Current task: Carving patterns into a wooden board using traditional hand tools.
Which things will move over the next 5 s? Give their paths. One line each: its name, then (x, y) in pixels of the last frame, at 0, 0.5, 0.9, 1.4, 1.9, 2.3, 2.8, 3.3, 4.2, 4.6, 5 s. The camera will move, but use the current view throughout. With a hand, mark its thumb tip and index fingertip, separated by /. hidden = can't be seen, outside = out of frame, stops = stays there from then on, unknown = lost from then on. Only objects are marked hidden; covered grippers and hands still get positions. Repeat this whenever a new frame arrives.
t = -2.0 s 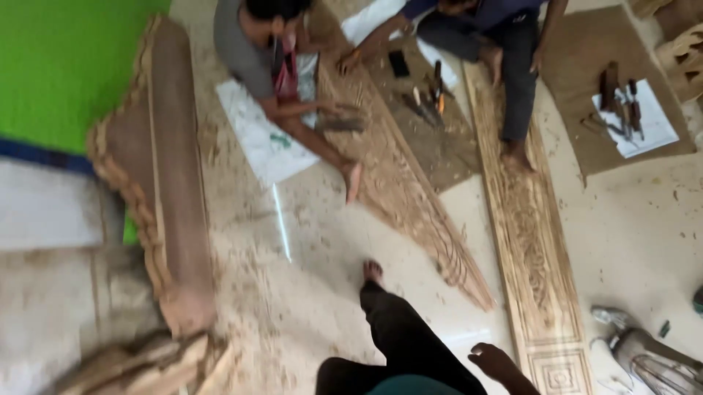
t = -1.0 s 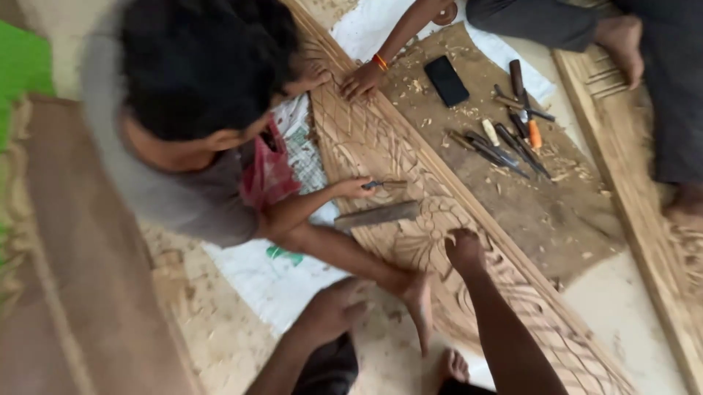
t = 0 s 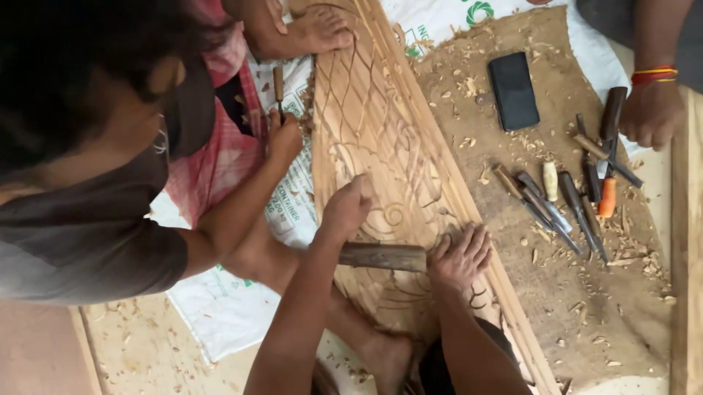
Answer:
left hand: (370, 198)/(364, 178) (363, 138)/(356, 120) (366, 150)/(362, 147) (362, 128)/(368, 94) (361, 94)/(357, 97) (359, 94)/(353, 95) (361, 94)/(357, 95) (369, 92)/(360, 93) (406, 132)/(378, 94) (419, 133)/(385, 99) (416, 134)/(383, 100)

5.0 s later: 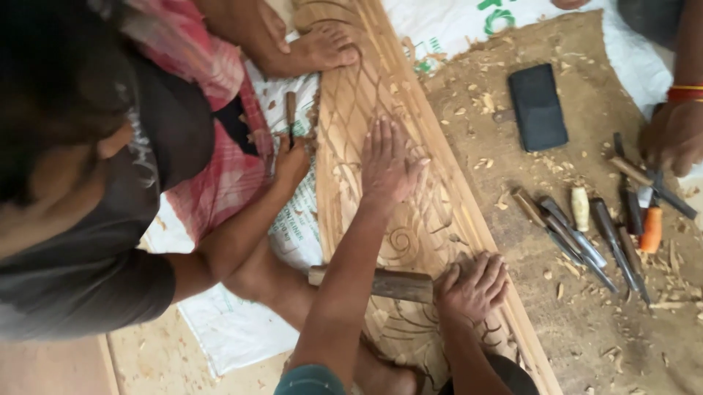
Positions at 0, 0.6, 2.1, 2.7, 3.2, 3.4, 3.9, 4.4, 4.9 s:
left hand: (426, 155)/(391, 118) (439, 189)/(415, 149) (400, 185)/(392, 166) (407, 189)/(390, 162) (403, 200)/(391, 170) (403, 207)/(392, 179) (396, 207)/(393, 202) stops

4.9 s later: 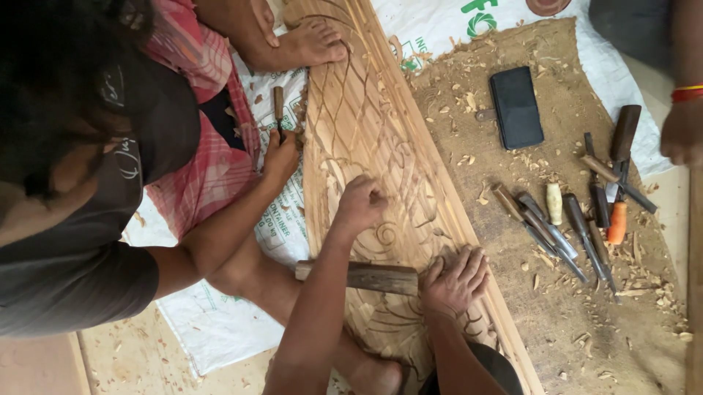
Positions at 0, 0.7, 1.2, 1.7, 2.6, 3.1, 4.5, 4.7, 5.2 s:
left hand: (383, 199)/(379, 194) (387, 202)/(384, 200) (389, 199)/(383, 196) (373, 167)/(366, 158) (352, 117)/(352, 110) (357, 77)/(349, 89) (373, 96)/(360, 76) (377, 97)/(362, 81) (363, 101)/(357, 81)
right hand: (439, 257)/(470, 246) (440, 261)/(469, 248) (522, 276)/(519, 290) (525, 284)/(511, 296) (524, 288)/(510, 307) stops

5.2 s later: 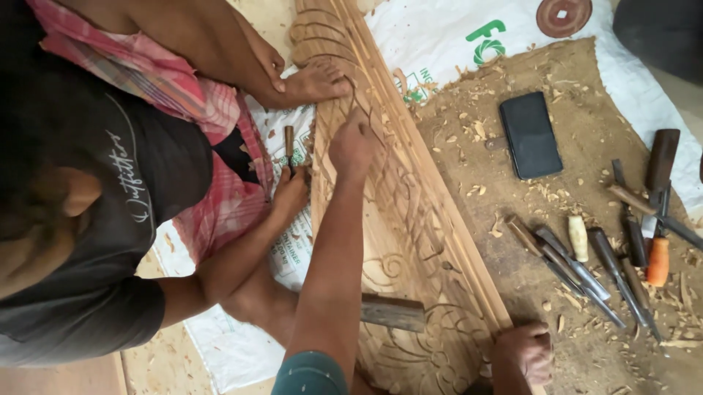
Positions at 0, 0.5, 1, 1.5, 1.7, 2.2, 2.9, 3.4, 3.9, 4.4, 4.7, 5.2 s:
left hand: (363, 125)/(357, 106) (358, 128)/(353, 100) (360, 138)/(361, 114) (366, 135)/(360, 126) (356, 141)/(349, 117) (366, 144)/(351, 120) (374, 150)/(350, 123) (378, 166)/(357, 140) (383, 189)/(368, 164) (416, 251)/(396, 215) (428, 264)/(402, 222) (436, 276)/(403, 222)
right hand: (546, 323)/(533, 336) (546, 325)/(528, 336) (542, 327)/(536, 338) (539, 318)/(528, 328) (517, 322)/(546, 329) (540, 324)/(559, 335) (548, 320)/(539, 332) (545, 317)/(533, 328) (547, 323)/(532, 332) (547, 315)/(539, 334) (539, 313)/(548, 338) (540, 314)/(538, 333)

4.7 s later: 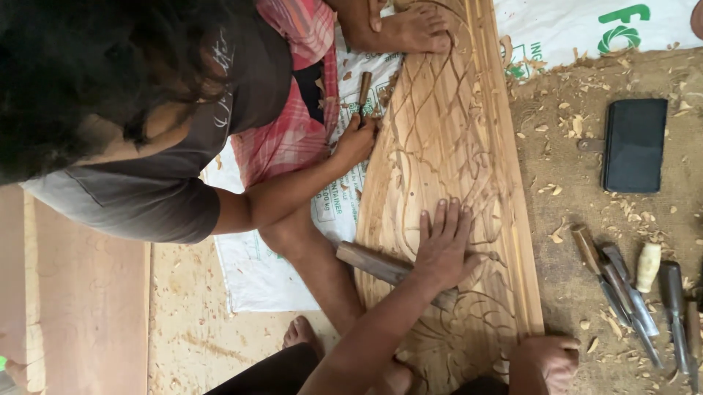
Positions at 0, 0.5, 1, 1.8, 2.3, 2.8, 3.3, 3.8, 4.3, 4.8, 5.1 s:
left hand: (479, 256)/(464, 207) (483, 270)/(465, 208) (486, 271)/(472, 208) (487, 367)/(477, 358) (480, 344)/(470, 343) (478, 341)/(471, 341) (472, 339)/(468, 341) (502, 353)/(496, 354) (465, 290)/(461, 293) (471, 330)/(468, 332) (472, 338)/(469, 340)
right hand: (567, 336)/(567, 361) (567, 336)/(557, 354) (581, 341)/(543, 347) (573, 339)/(548, 354) (556, 331)/(563, 345) (565, 338)/(553, 352) (569, 337)/(540, 351) (548, 338)/(562, 363) (568, 341)/(550, 346) (569, 337)/(551, 361) (566, 339)/(542, 356)

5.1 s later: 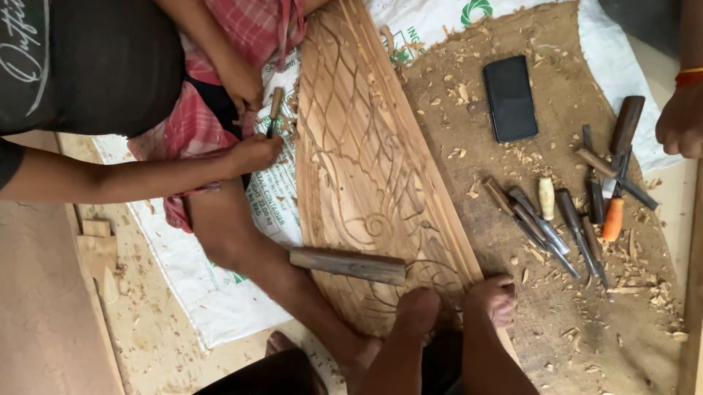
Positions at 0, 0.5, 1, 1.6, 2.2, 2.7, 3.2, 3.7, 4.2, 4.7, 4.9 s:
left hand: (430, 304)/(429, 306) (429, 311)/(428, 313) (421, 254)/(418, 234) (379, 187)/(374, 158) (381, 201)/(380, 171) (417, 220)/(403, 180) (415, 214)/(394, 178) stops
right hand: (507, 279)/(494, 300) (510, 281)/(501, 290) (508, 293)/(514, 308) (512, 280)/(496, 294) (512, 283)/(494, 301) (506, 282)/(498, 296) (511, 284)/(502, 306) (516, 283)/(494, 298) (515, 286)/(498, 302) stops

